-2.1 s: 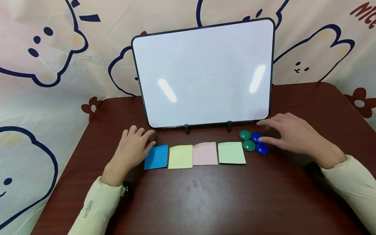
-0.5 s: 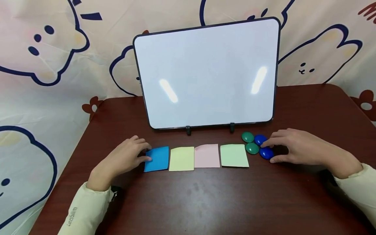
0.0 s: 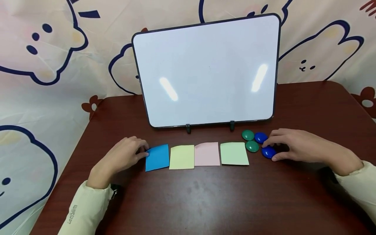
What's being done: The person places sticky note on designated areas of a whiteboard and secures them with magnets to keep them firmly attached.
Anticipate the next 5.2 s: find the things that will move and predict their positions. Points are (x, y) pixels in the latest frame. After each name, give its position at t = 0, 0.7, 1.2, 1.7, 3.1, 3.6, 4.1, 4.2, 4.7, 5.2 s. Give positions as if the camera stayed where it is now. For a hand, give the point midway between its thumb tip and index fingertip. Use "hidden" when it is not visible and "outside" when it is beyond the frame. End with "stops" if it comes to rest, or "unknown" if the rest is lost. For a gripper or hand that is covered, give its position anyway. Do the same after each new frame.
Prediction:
blue sticky note: (157, 158) (157, 158) (157, 157) (155, 159) (153, 146) (160, 139) (169, 137) (169, 135) (166, 131) (164, 125)
left hand: (144, 154) (145, 153) (146, 151) (145, 151) (140, 137) (146, 132) (153, 130) (153, 128) (151, 122) (148, 117)

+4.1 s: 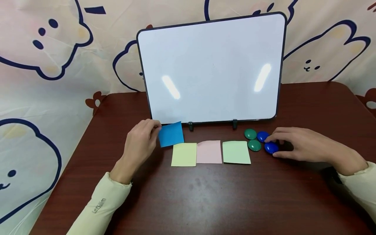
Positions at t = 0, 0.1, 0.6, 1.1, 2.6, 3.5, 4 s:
blue sticky note: (172, 134) (172, 133) (169, 129) (167, 122) (170, 110) (173, 110) (173, 109)
left hand: (157, 127) (156, 125) (154, 119) (151, 114) (156, 102) (159, 101) (160, 101)

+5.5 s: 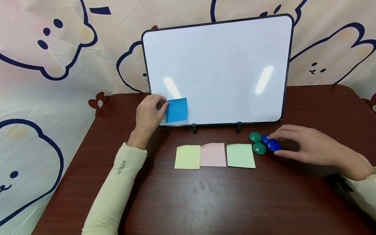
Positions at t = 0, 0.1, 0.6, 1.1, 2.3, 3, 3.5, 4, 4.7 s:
blue round magnet: (274, 146) (273, 145) (265, 144) (259, 142) (245, 143) (234, 146) (229, 149) stops
right hand: (268, 148) (268, 147) (260, 148) (254, 145) (240, 146) (230, 148) (224, 151) unknown

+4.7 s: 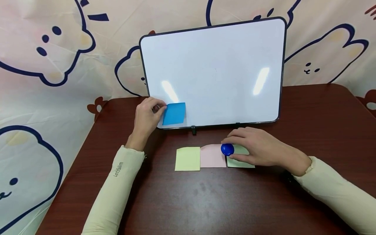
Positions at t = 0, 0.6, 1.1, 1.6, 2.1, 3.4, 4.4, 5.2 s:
blue round magnet: (227, 149) (221, 147) (214, 143) (206, 135) (197, 128) (187, 115) (181, 110) (177, 107)
right hand: (222, 151) (217, 150) (209, 146) (201, 138) (192, 130) (182, 116) (176, 111) (172, 107)

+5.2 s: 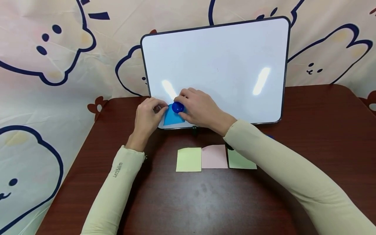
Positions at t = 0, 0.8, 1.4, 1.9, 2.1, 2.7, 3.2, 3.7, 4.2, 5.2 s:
left hand: (163, 106) (163, 106) (163, 106) (163, 106) (163, 106) (163, 109) (165, 122) (176, 142) (178, 148) (177, 154)
right hand: (173, 107) (171, 109) (171, 108) (176, 109) (178, 115) (186, 137) (207, 137) (232, 142) (254, 150) (257, 157)

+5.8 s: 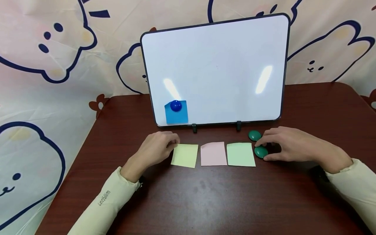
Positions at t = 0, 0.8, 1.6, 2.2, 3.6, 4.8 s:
yellow sticky note: (184, 155) (184, 140) (189, 133) (192, 129) (198, 118) (201, 112)
left hand: (173, 145) (170, 132) (174, 126) (177, 122) (184, 110) (187, 102)

